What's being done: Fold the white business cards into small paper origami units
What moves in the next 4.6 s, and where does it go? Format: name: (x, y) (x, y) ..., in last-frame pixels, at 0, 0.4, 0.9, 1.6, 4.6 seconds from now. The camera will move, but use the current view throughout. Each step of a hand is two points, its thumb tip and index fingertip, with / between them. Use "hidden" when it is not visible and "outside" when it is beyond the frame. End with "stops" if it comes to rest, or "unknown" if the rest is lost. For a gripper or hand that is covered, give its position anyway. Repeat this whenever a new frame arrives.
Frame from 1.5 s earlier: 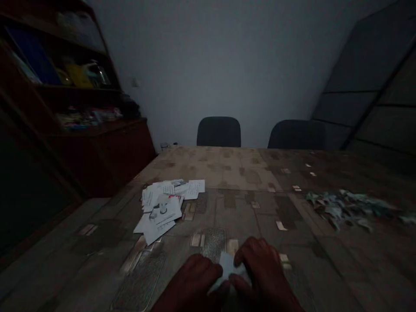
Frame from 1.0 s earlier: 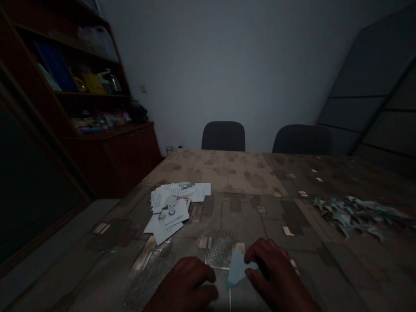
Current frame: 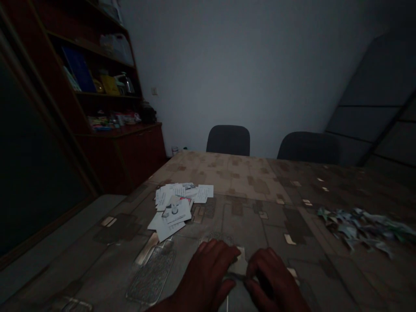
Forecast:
white paper card with blue markings: (237, 277) (240, 282) (239, 286) (236, 276) (237, 278)
left hand: (228, 279)/(239, 259) (237, 274)/(233, 281) (236, 277)/(233, 284) (231, 290)/(222, 289) unknown
right hand: (251, 278)/(250, 283) (252, 281)/(244, 285) (253, 283)/(235, 272) (246, 285)/(253, 297) (249, 264)/(250, 264)

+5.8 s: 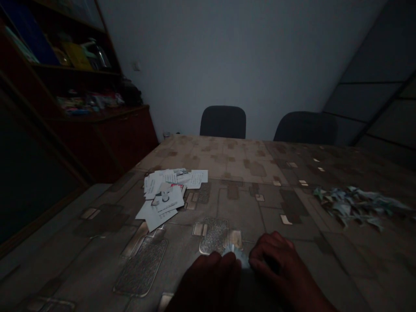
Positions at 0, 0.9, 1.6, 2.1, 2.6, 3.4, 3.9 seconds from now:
white paper card with blue markings: (239, 257) (240, 257) (234, 260) (239, 271) (236, 268) (237, 273) (249, 267)
left hand: (240, 287)/(238, 268) (235, 271)/(240, 272) (234, 264)/(233, 277) (235, 268)/(235, 277) (231, 269)/(232, 279) (233, 267)/(227, 275) (231, 269)/(238, 269)
right hand: (249, 258)/(256, 270) (244, 258)/(244, 251) (243, 256)/(241, 259) (245, 249)/(246, 259) (246, 260)/(241, 263) (251, 257)/(247, 266) (258, 246)/(256, 253)

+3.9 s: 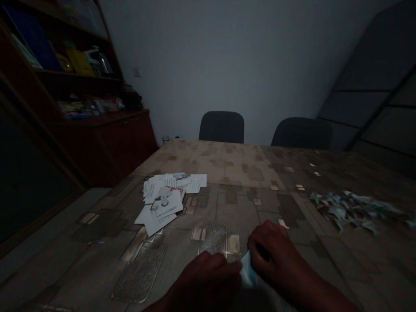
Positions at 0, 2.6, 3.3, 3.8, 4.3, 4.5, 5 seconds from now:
white paper card with blue markings: (248, 271) (243, 272) (241, 266) (240, 262) (236, 261) (236, 259) (240, 250)
left hand: (230, 273)/(237, 274) (223, 289)/(223, 291) (230, 278)/(230, 265) (226, 257)/(231, 262) (224, 245)/(228, 240) (227, 243)/(228, 241) (226, 249)/(228, 242)
right hand: (257, 250)/(254, 257) (250, 246)/(246, 243) (271, 269)/(241, 254) (248, 250)/(246, 256) (245, 254)/(243, 257) (243, 253)/(241, 253) (245, 248)/(242, 249)

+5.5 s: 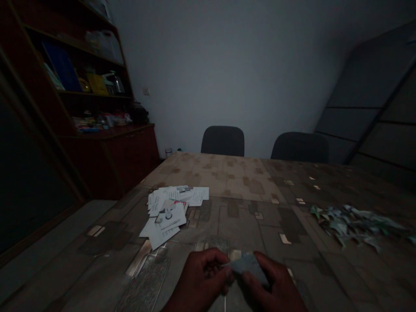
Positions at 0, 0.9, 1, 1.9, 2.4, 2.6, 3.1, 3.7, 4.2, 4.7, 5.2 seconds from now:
white paper card with blue markings: (248, 267) (229, 249) (235, 258) (250, 256) (245, 259) (246, 260) (246, 263) (242, 267) (236, 281) (241, 283) (243, 282)
left hand: (232, 269)/(230, 276) (220, 259)/(216, 265) (224, 266)/(220, 272) (225, 249)/(227, 239) (230, 265)/(234, 265) (227, 264)/(232, 257) (230, 265)/(233, 268) (226, 262)/(227, 262) (231, 286)/(235, 270) (233, 282)/(240, 269) (228, 277)/(234, 278)
right hand: (244, 273)/(243, 278) (262, 253)/(264, 264) (254, 263)/(254, 267) (251, 259)/(259, 273) (248, 264)/(256, 279) (246, 264)/(259, 280) (248, 267)/(256, 280) (249, 267)/(252, 277) (247, 269)/(252, 280) (247, 273)/(246, 277) (252, 283)/(248, 284)

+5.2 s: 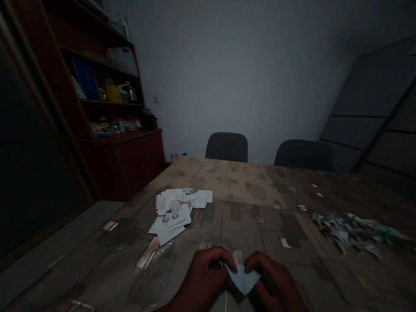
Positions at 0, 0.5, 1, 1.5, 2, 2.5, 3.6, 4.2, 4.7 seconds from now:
white paper card with blue markings: (243, 279) (240, 291) (239, 291) (232, 258) (239, 282) (238, 280) (241, 273) stops
left hand: (229, 274)/(235, 274) (229, 278)/(243, 286) (234, 280)/(240, 283) (223, 247)/(222, 252) (233, 259)/(233, 271) (227, 266)/(232, 273) (231, 277)/(231, 277) (238, 287)/(244, 287) (243, 306)/(247, 293)
right hand: (252, 280)/(248, 281) (247, 270)/(249, 280) (251, 279)/(250, 290) (258, 261)/(256, 261) (252, 270)/(246, 272) (250, 274)/(250, 282) (250, 285)/(252, 289) (252, 273)/(253, 277) (250, 271)/(252, 275)

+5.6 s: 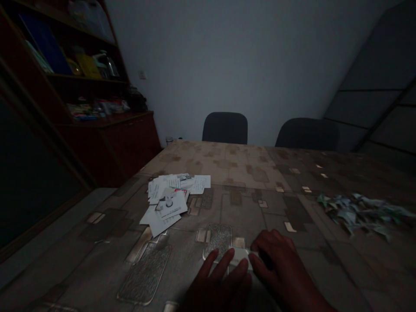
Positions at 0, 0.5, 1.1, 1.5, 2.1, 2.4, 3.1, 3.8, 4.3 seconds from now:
left hand: (245, 290)/(249, 276) (244, 279)/(245, 277) (238, 276)/(241, 271) (234, 279)/(236, 272) (236, 276)/(237, 270) (227, 277)/(229, 270) (224, 275)/(227, 270) (235, 264)/(234, 261) (235, 258)/(239, 263)
right hand: (254, 256)/(253, 260) (259, 277)/(251, 278) (260, 279)/(248, 272) (264, 282)/(254, 279) (264, 278)/(253, 276) (271, 286)/(256, 280) (262, 277)/(253, 276) (257, 269)/(248, 265) (257, 257)/(254, 265)

